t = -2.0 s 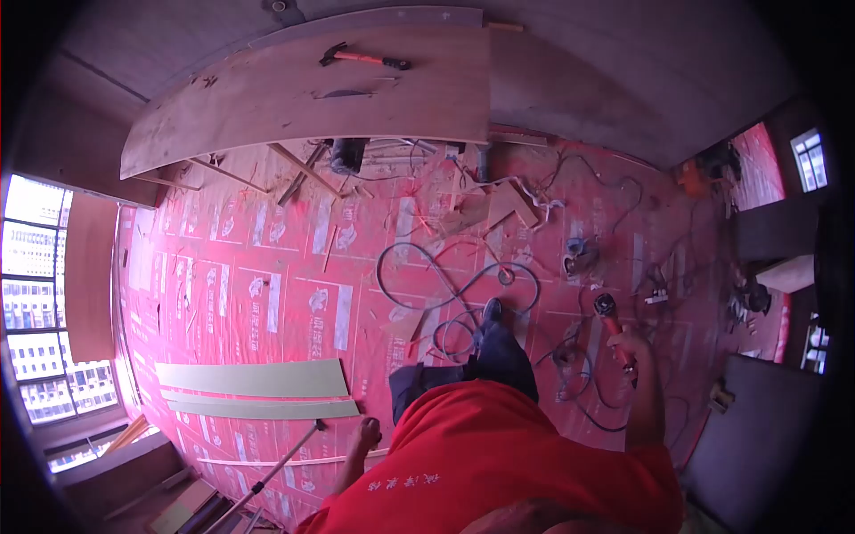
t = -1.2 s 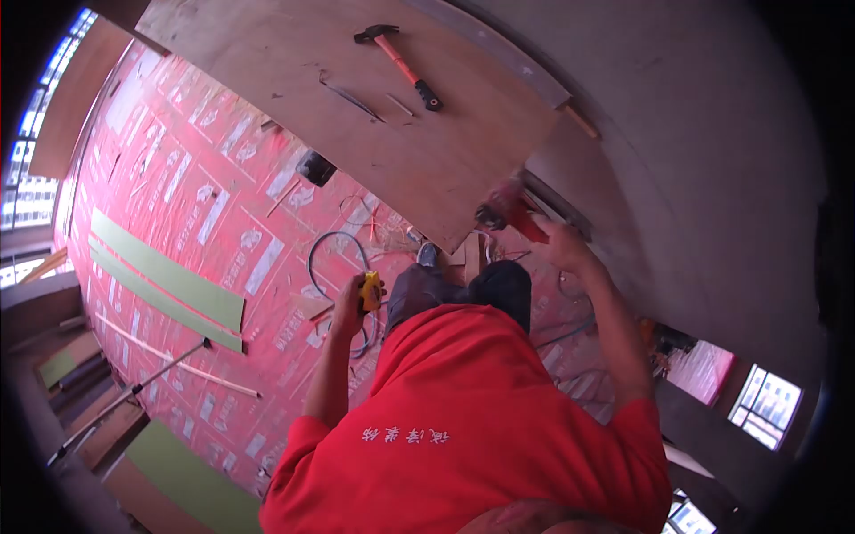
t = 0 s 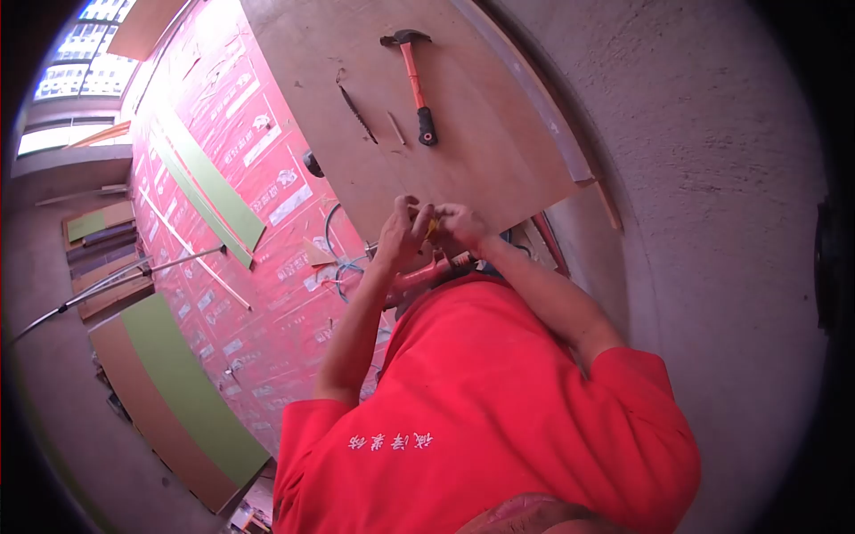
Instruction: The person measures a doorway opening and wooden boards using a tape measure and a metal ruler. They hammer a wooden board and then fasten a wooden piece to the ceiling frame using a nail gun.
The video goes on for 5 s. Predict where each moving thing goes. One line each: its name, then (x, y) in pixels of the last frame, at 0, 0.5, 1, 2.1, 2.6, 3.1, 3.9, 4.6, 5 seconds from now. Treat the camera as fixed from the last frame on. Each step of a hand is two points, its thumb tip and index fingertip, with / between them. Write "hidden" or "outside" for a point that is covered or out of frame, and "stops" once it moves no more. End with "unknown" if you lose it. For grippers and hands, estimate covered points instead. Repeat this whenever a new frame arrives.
yellow tape measure: (430, 227) (379, 218) (400, 215) (404, 217) (403, 222) (400, 225) (395, 226) stops
long wooden strip: (508, 56) (508, 56) (508, 56) (508, 56) (508, 56) (508, 47) (496, 34) (495, 35) (507, 48)
left hand: (424, 207)/(414, 203) (387, 207)/(370, 213) (406, 207)/(386, 214) (411, 206)/(394, 218) (409, 211)/(396, 217) (413, 208)/(397, 217) (412, 208)/(389, 223) (411, 209)/(390, 224) (404, 210)/(383, 222)
right hand: (434, 220)/(426, 220) (525, 141)/(526, 146) (524, 146)/(524, 149) (533, 143)/(534, 148) (533, 143)/(533, 149) (563, 135)/(570, 138) (568, 140)/(576, 133) (562, 133)/(574, 131) (558, 131)/(572, 125)

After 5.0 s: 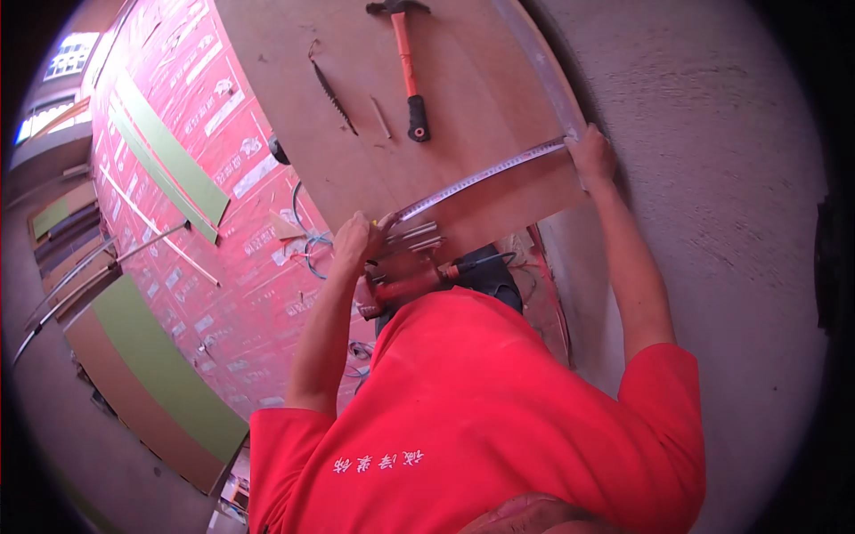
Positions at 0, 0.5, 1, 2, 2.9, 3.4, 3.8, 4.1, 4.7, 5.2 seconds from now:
yellow tape measure: (375, 228) (383, 228) (369, 231) (248, 5) (250, 3) (248, 6) (238, 36) (248, 33) (259, 16) (258, 17)
long wooden strip: (525, 33) (515, 40) outside outside outside outside outside outside outside outside
left hand: (389, 217)/(364, 226) (376, 224)/(374, 226) (366, 219)/(359, 221) (249, 0)/(251, 1) (248, 0)/(251, 0) (246, 1)/(249, 2) (251, 16)/(246, 23) (259, 13)/(255, 19) stops

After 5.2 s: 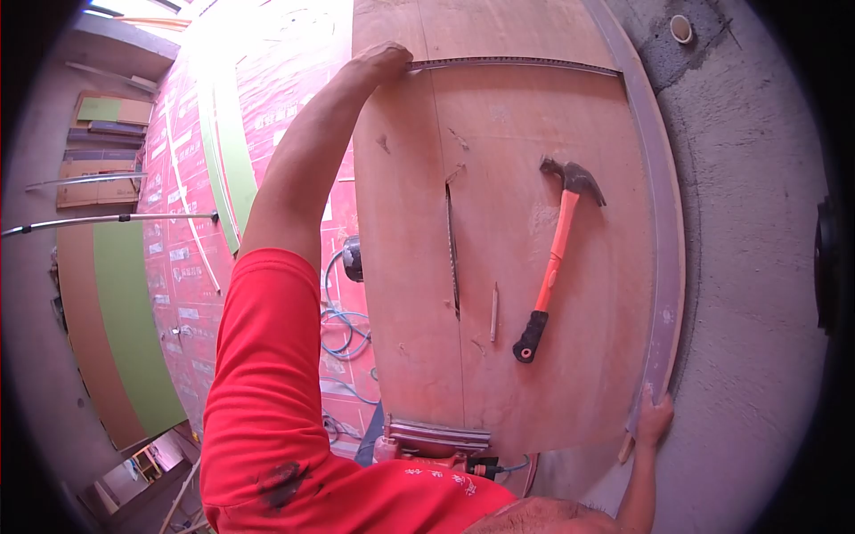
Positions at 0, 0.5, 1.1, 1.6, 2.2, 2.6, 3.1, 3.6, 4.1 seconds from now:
red pneumatic nail gun: (436, 455) (436, 455) (436, 455) (436, 455) (430, 459) (549, 517) (579, 436) (580, 417) (583, 416)
yellow tape measure: (399, 68) (413, 121) (447, 170) (447, 170) (447, 170) (447, 170) (447, 170) hidden hidden
long wooden strip: (660, 163) (665, 250) (687, 301) (667, 308) (675, 309) (675, 329) (663, 356) (667, 326) (662, 343)
left hand: (404, 65)/(403, 68) (473, 123)/(459, 64) (670, 345)/(678, 343) (657, 333)/(656, 327) (657, 340)/(657, 334) (655, 346)/(665, 338) (652, 360)/(666, 346) (656, 333)/(661, 323) (660, 347)/(662, 338)
right hand: (648, 389)/(657, 393) (647, 387)/(655, 397) (650, 398)/(648, 400) (556, 482)/(570, 473) (432, 478)/(432, 472) outside/(553, 523) (585, 448)/(589, 439) (585, 422)/(594, 421) (588, 421)/(597, 420)

